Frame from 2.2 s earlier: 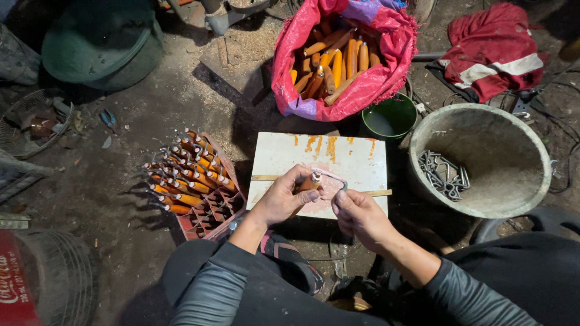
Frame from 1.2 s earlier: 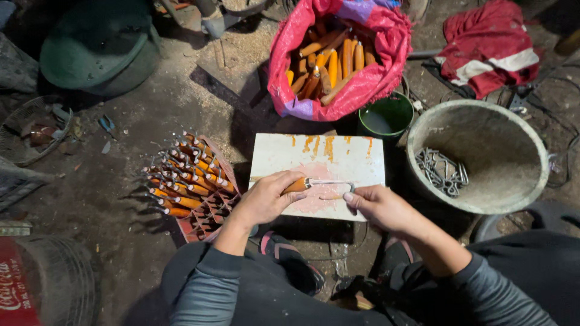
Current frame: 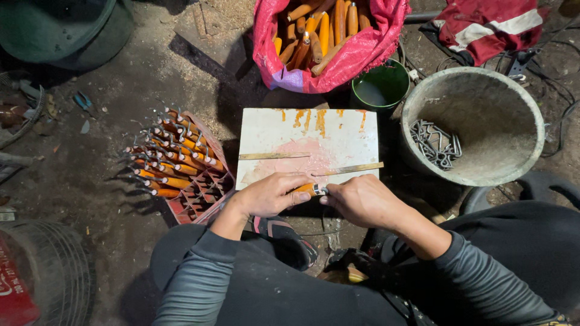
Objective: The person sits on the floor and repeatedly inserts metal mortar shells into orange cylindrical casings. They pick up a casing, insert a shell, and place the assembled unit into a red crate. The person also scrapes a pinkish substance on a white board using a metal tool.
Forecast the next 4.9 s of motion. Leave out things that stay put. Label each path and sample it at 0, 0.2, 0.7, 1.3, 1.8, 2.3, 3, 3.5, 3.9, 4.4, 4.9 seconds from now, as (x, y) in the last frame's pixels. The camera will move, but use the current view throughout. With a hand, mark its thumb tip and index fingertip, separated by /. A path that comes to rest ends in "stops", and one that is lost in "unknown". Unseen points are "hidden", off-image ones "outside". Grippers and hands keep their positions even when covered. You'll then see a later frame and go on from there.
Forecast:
orange wooden handle: (304, 190) (305, 190) (305, 190) (307, 189) (313, 165) (315, 168) (315, 163) (296, 165) (297, 163) (292, 160) (305, 163)
bent metal rod: (324, 190) (323, 189) (327, 188) (326, 189) (299, 109) (293, 115) (294, 113) (278, 124) (283, 127) (282, 132) (296, 131)
left hand: (310, 198)/(317, 186) (308, 194)/(317, 187) (307, 194)/(317, 191) (310, 190)/(316, 187) (313, 144)/(308, 135) (315, 153)/(290, 116) (282, 138)/(270, 123) (310, 157)/(287, 123) (312, 151)/(294, 130) (303, 151)/(286, 129) (321, 154)/(305, 133)
right hand: (325, 203)/(338, 198) (325, 202)/(332, 194) (342, 198)/(348, 192) (333, 198)/(340, 192) (304, 174)/(303, 159) (304, 175)/(303, 171) (303, 172)/(305, 169) (311, 198)/(304, 163) (367, 112)/(370, 103) (377, 88)/(381, 87) (481, 79)/(494, 82)

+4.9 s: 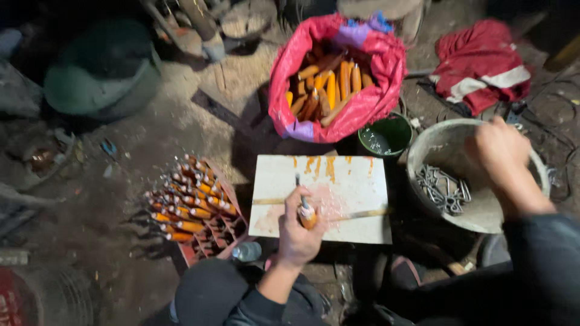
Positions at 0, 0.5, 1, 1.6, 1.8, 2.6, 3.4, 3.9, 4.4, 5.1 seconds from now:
orange wooden handle: (308, 218) (319, 246) (322, 247) (330, 253) (330, 253) (322, 249) (323, 251) (325, 250) (322, 249) (327, 255)
bent metal rod: (300, 188) (313, 217) (319, 218) (331, 217) (332, 218) (320, 219) (321, 222) (322, 221) (320, 219) (330, 222)
left hand: (323, 210)/(308, 190) (335, 238)/(318, 217) (338, 245)/(323, 219) (344, 253)/(334, 220) (344, 253)/(335, 221) (340, 245)/(328, 218) (337, 246)/(324, 222) (338, 251)/(326, 221) (339, 248)/(324, 219) (350, 261)/(333, 223)
right hand: (468, 139)/(481, 141) (345, 277)/(340, 252) (342, 270)/(340, 243) (342, 265)/(334, 245) (343, 265)/(333, 247) (341, 271)/(338, 237) (336, 281)/(336, 237) (340, 271)/(334, 242) (334, 274)/(329, 243) (336, 271)/(325, 255)

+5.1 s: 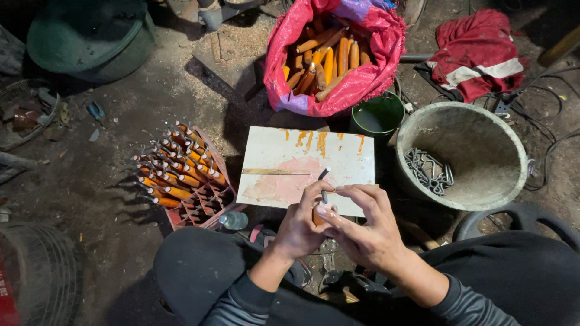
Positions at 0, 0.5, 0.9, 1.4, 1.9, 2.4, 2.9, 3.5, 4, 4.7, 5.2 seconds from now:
orange wooden handle: (318, 216) (318, 214) (315, 212) (316, 211) (317, 211) (305, 199) (310, 179) (298, 181) (173, 177) (207, 185) (209, 181)
bent metal rod: (324, 184) (321, 183) (316, 182) (317, 181) (317, 181) (288, 148) (295, 131) (282, 138) (155, 154) (197, 176) (199, 174)
left hand: (340, 223)/(327, 184) (338, 216)/(327, 181) (332, 210)/(323, 182) (332, 214)/(322, 180) (335, 212)/(320, 180) (310, 172)/(276, 142) (289, 172)/(267, 152) (298, 172)/(295, 168) (178, 170)/(170, 169) (214, 185)/(202, 183) (215, 182)/(200, 181)
right hand: (326, 229)/(318, 210) (329, 226)/(326, 200) (329, 230)/(328, 195) (327, 230)/(323, 201) (327, 227)/(321, 198) (306, 211)/(302, 208) (322, 182)/(307, 200) (311, 189)/(301, 207) (269, 256)/(276, 241) (274, 251)/(277, 233) (275, 246)/(280, 227)

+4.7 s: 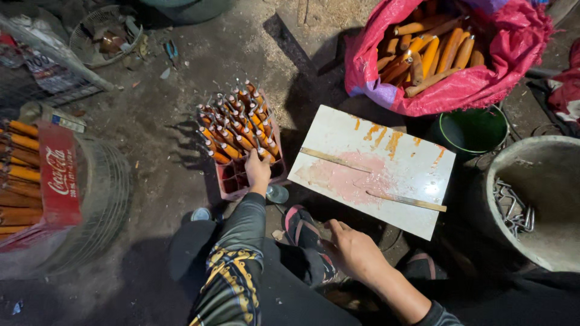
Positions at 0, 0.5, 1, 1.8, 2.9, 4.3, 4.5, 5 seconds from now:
orange wooden handle: (266, 155) (268, 152) (265, 152) (280, 148) stops
orange wooden handle: (380, 51) (380, 51) (380, 51) (380, 51) (409, 39) (391, 209) (404, 193) (389, 196)
left hand: (271, 155)/(259, 150) (271, 152)/(258, 147) (272, 154)/(256, 147) (395, 73)/(401, 65) (403, 40)/(413, 40) (413, 194)/(410, 195) (411, 172)/(417, 186) (410, 184)/(393, 202)
right hand: (323, 246)/(330, 227) (323, 240)/(333, 221) (326, 240)/(334, 219) (403, 204)/(413, 190) (413, 213)/(414, 202) (520, 186)/(521, 182) (508, 204)/(518, 205) outside

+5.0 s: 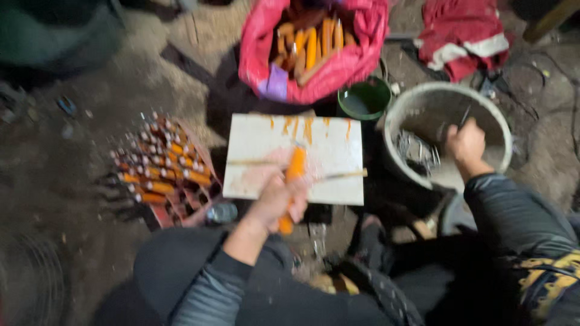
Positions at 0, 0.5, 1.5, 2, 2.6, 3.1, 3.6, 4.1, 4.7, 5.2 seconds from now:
orange wooden handle: (292, 188) (252, 175) (257, 178) (260, 178) (262, 179) (265, 180) stops
bent metal rod: (465, 118) (477, 127) (307, 172) (309, 173) (313, 176) (315, 170) (311, 169) (312, 169) (310, 172) (313, 177)
left hand: (304, 173)/(299, 192) (266, 162)/(265, 169) (272, 166)/(268, 175) (276, 168)/(269, 179) (277, 170)/(269, 181) (281, 171)/(272, 180) (284, 172)/(277, 179) stops
right hand: (451, 123)/(463, 125) (476, 119)/(471, 121) (313, 182)/(319, 168) (321, 175)/(322, 170) (327, 163)/(326, 160) (328, 167)/(334, 168) (325, 158)/(325, 155) (323, 159)/(319, 156) (322, 171)/(320, 163) (325, 169)/(330, 164)

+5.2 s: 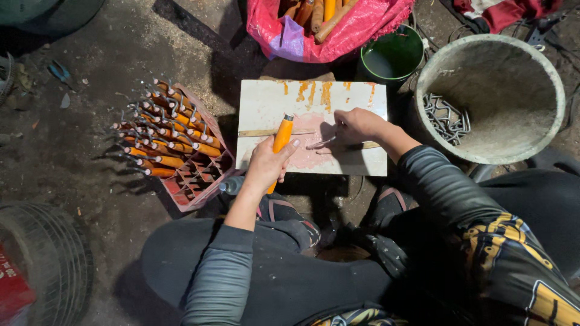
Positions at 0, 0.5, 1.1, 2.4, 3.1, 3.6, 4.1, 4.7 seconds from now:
bent metal rod: (324, 141) (323, 134) (321, 134) (323, 133) (326, 139) (324, 130) (325, 131) (323, 124)
left hand: (298, 142)/(286, 152) (300, 143)/(290, 149) (300, 143)/(290, 149) (299, 143)/(289, 148) (298, 145)/(288, 149) (297, 146)/(288, 149) (300, 143)/(291, 146) (298, 142)/(291, 141)
right hand: (339, 132)/(343, 127) (339, 134)/(338, 128) (336, 128)/(334, 124) (334, 135)/(340, 130) (338, 140)/(333, 136) (342, 125)/(347, 122) (340, 124)/(338, 118) (341, 132)/(343, 124)

